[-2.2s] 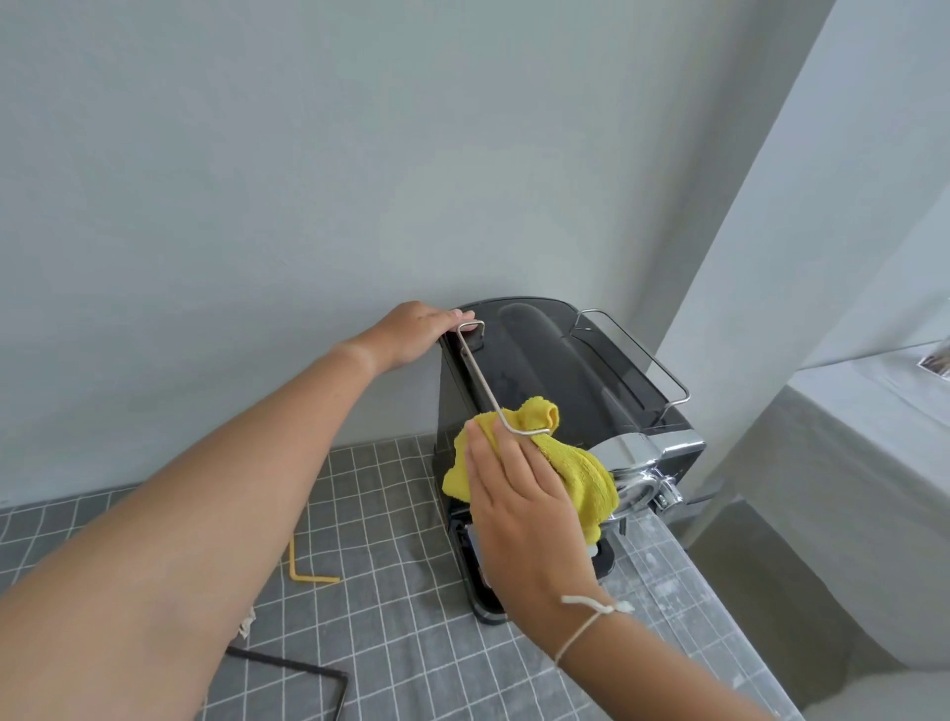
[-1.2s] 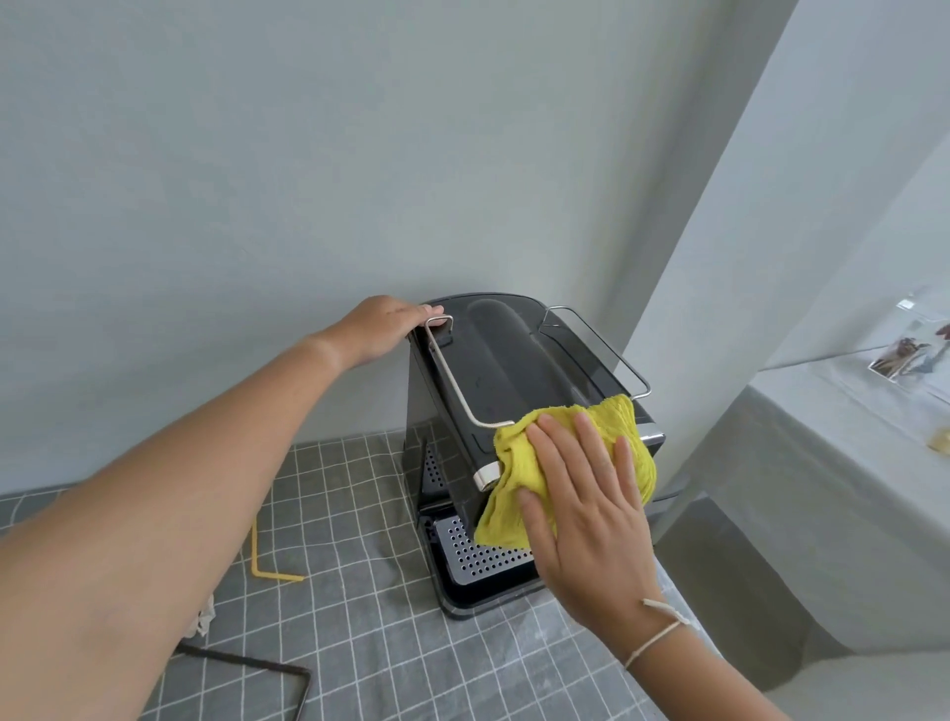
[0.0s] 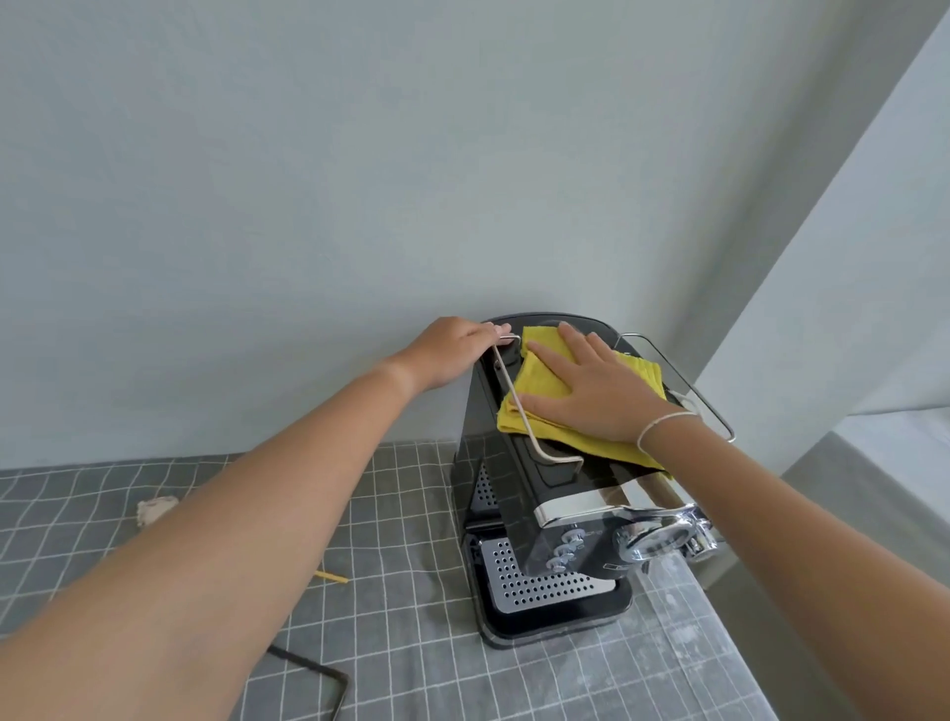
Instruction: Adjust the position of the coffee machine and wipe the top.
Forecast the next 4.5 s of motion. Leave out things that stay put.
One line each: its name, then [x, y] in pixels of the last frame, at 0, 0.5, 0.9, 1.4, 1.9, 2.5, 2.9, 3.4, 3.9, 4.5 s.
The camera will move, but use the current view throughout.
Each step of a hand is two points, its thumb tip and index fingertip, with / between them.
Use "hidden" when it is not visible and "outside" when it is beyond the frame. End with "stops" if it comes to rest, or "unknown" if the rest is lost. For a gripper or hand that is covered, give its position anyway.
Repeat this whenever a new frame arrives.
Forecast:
yellow cloth: [579, 395] [584, 382] [603, 410] [612, 423] [586, 358] [579, 364] [554, 337] [555, 335] [556, 335] [570, 337]
left hand: [503, 329]/[510, 337] [499, 333]/[510, 337] [499, 328]/[511, 335] [495, 327]/[508, 332] [508, 340]/[513, 348] [503, 340]/[495, 340] [500, 341]/[503, 363] [499, 341]/[506, 365] [496, 343]/[487, 327] [503, 340]/[497, 328]
right hand: [512, 395]/[524, 335] [530, 360]/[536, 327] [540, 388]/[550, 342] [548, 409]/[566, 348] [556, 326]/[556, 309] [547, 337]/[537, 311] [515, 306]/[515, 330] [516, 307]/[524, 326] [511, 307]/[523, 328] [529, 309]/[539, 329]

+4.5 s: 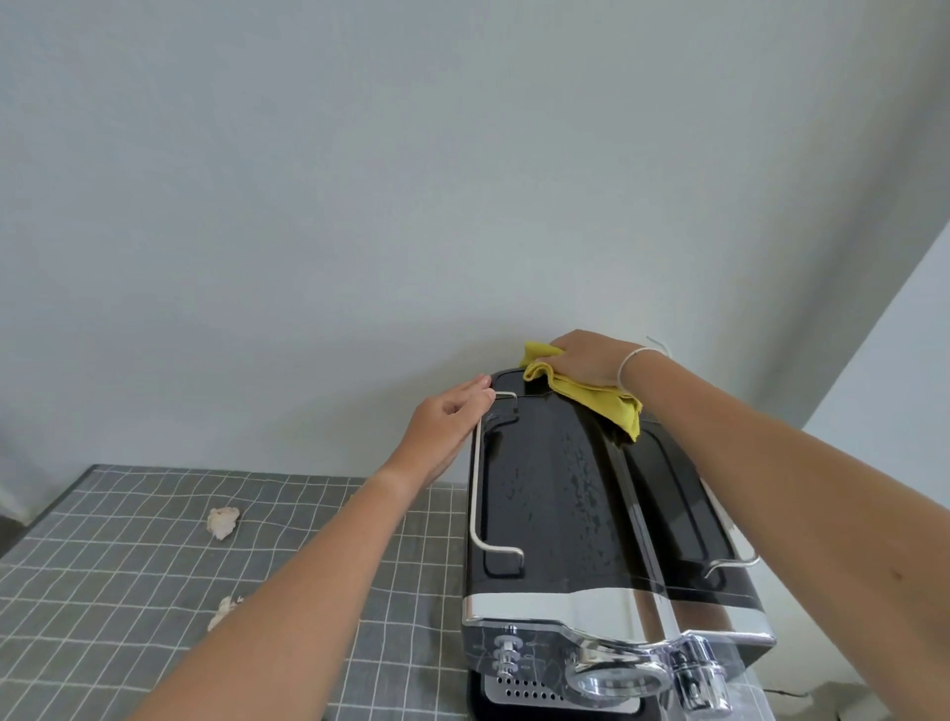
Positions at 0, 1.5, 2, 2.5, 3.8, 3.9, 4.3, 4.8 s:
yellow cloth: [585, 391] [670, 371] [732, 473] [744, 604] [625, 479] [623, 475] [623, 512] [592, 409]
left hand: [491, 394]/[496, 379] [485, 391]/[490, 383] [509, 387]/[508, 403] [531, 387]/[531, 392] [486, 381]/[506, 389] [479, 387]/[491, 367] [478, 391]/[462, 423] [459, 400]/[477, 394]
right hand: [536, 359]/[554, 380] [666, 343]/[653, 349] [765, 410]/[713, 430] [748, 545]/[721, 494] [537, 451]/[536, 417] [537, 445]/[535, 414] [531, 482]/[518, 450] [541, 385]/[530, 372]

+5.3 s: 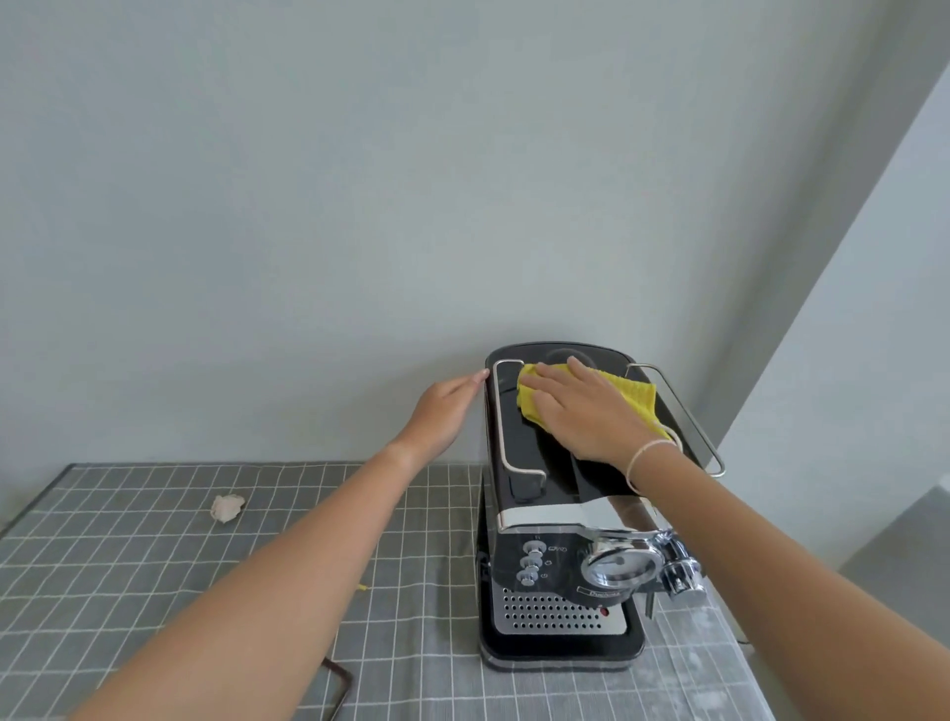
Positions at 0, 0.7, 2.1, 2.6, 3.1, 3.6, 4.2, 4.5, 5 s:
yellow cloth: [591, 398] [579, 402] [578, 397] [576, 398] [579, 405] [596, 383] [567, 381] [598, 432] [635, 506]
left hand: [482, 376]/[492, 371] [486, 359]/[496, 356] [493, 360]/[505, 346] [492, 360]/[505, 347] [493, 359]/[506, 348] [491, 361]/[507, 349] [479, 367]/[505, 352] [481, 365]/[505, 350] [495, 377]/[493, 358]
right hand: [540, 388]/[519, 370] [505, 396]/[489, 365] [489, 396]/[491, 364] [488, 402]/[486, 369] [490, 406]/[489, 375] [535, 358]/[519, 352] [521, 349]/[506, 349] [543, 410]/[518, 393] [568, 499]/[544, 464]

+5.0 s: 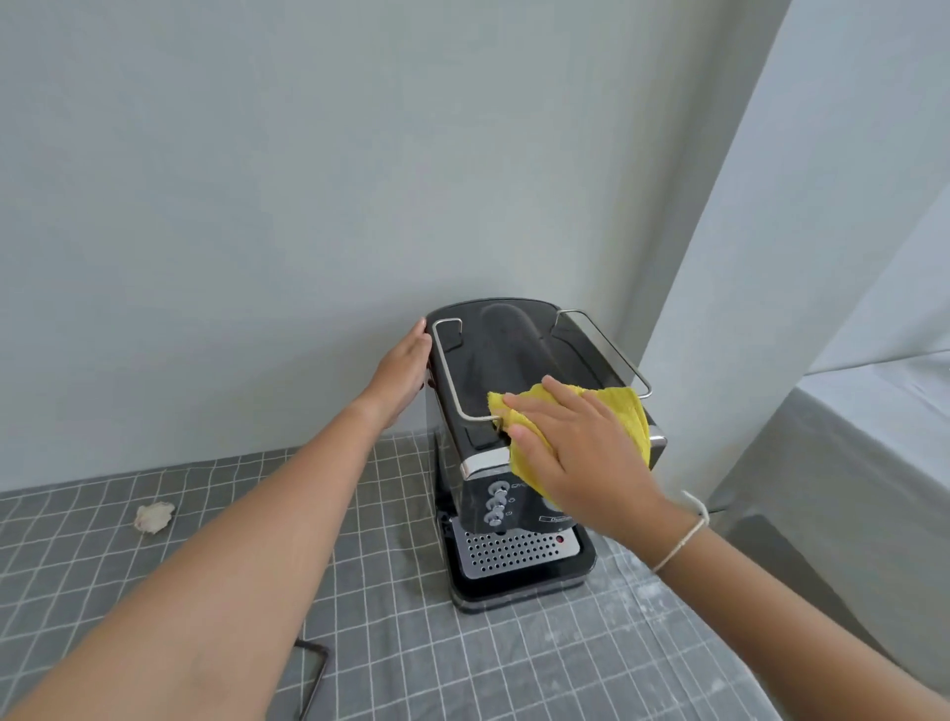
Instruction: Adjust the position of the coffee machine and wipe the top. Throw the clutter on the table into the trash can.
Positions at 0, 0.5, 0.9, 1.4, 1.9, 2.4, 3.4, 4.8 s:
yellow cloth: [572, 428] [568, 461] [515, 497] [554, 685] [567, 676] [578, 679] stops
yellow bent straw: [288, 450] [288, 450] [288, 450] [288, 450] [288, 450] [288, 450] [288, 450] [263, 511]
black bent straw: [315, 651] [315, 651] [315, 651] [315, 651] [315, 651] [315, 651] [264, 630] [303, 559]
larger crumpled tissue: [188, 593] [188, 593] [188, 593] [188, 593] [188, 593] [188, 593] [232, 589] [190, 525]
left hand: [430, 332]/[426, 316] [428, 336]/[431, 320] [426, 343]/[440, 338] [418, 386]/[409, 386] [429, 438]/[443, 433] [382, 526]/[375, 507] [189, 599]/[206, 567] [159, 531]/[159, 518]
right hand: [516, 423]/[489, 402] [496, 463]/[487, 430] [436, 528]/[430, 501] [534, 632]/[536, 639] [536, 712]/[527, 684] [486, 704]/[480, 668] [272, 641]/[277, 623] [308, 571]/[313, 574]

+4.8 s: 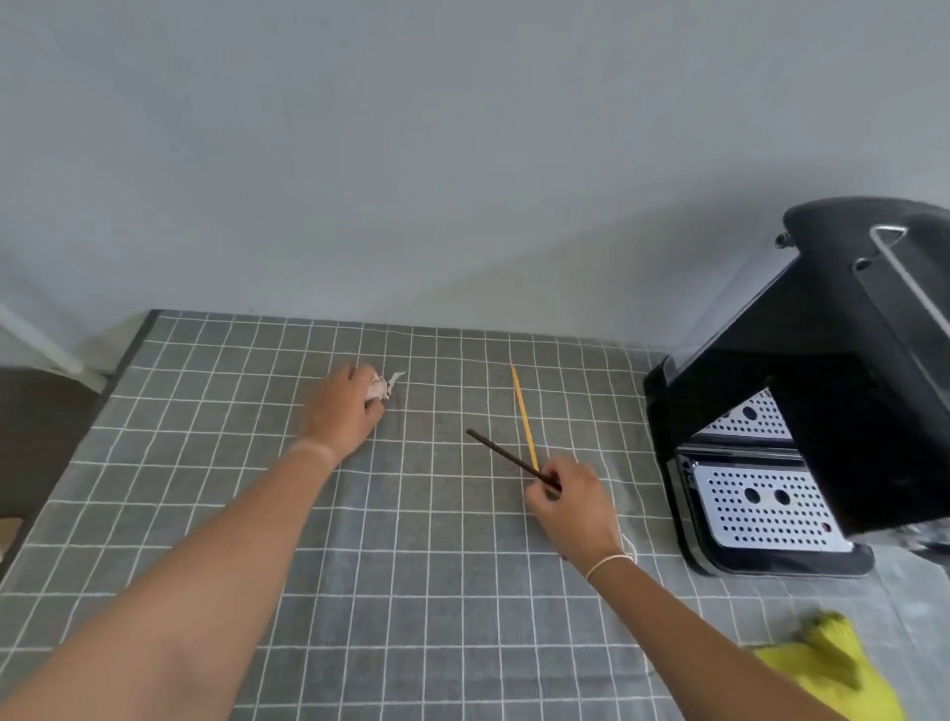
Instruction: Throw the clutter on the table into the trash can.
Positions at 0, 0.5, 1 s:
yellow bent straw: [524, 419] [598, 538] outside
black bent straw: [515, 461] [632, 529] outside
larger crumpled tissue: [382, 387] [503, 533] outside
small crumpled tissue ball: [361, 387] [474, 518] [797, 705]
left hand: [375, 396]/[371, 380] [487, 527]/[489, 514] [816, 710]/outside
right hand: [535, 482]/[542, 488] [653, 578]/[651, 576] outside

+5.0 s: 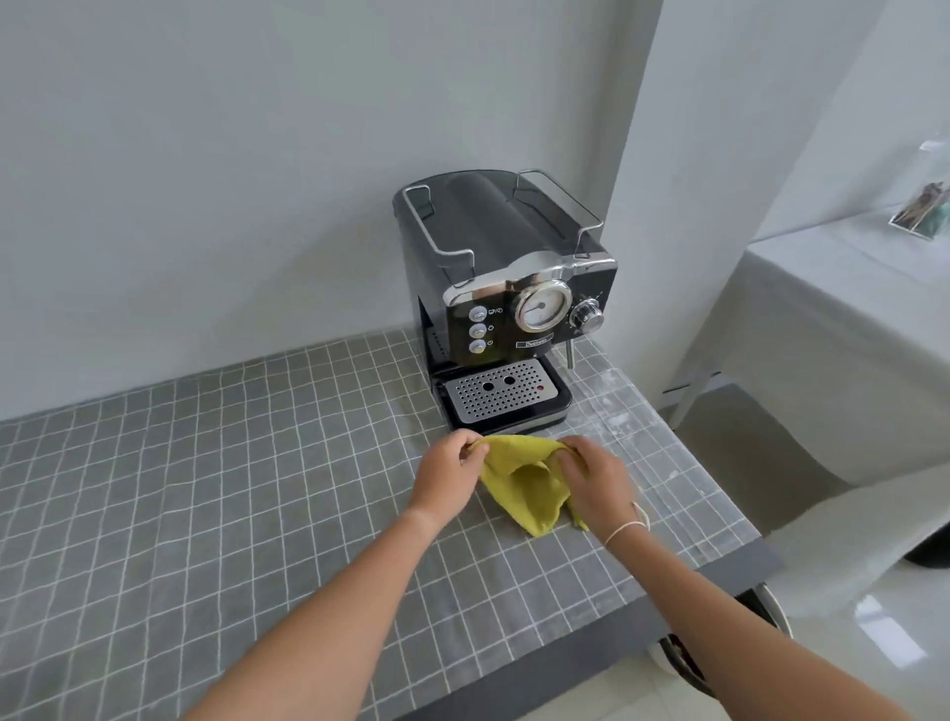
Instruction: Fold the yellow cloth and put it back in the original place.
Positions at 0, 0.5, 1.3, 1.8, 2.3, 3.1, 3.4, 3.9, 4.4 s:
yellow cloth: [525, 479] [365, 458] [177, 491] [109, 364] [207, 499] [252, 524] [247, 523] [201, 518] outside
left hand: [484, 443]/[488, 449] [260, 438]/[266, 412] [72, 436]/[90, 420] outside [125, 528]/[125, 548] [183, 509]/[177, 487] [200, 570]/[199, 543] [127, 574]/[141, 563] outside
right hand: [560, 448]/[554, 445] [332, 381]/[334, 392] [111, 388]/[130, 407] [128, 258]/[137, 254] [248, 505]/[247, 511] [307, 473]/[297, 460] [290, 578]/[291, 550] [226, 525]/[240, 527] outside

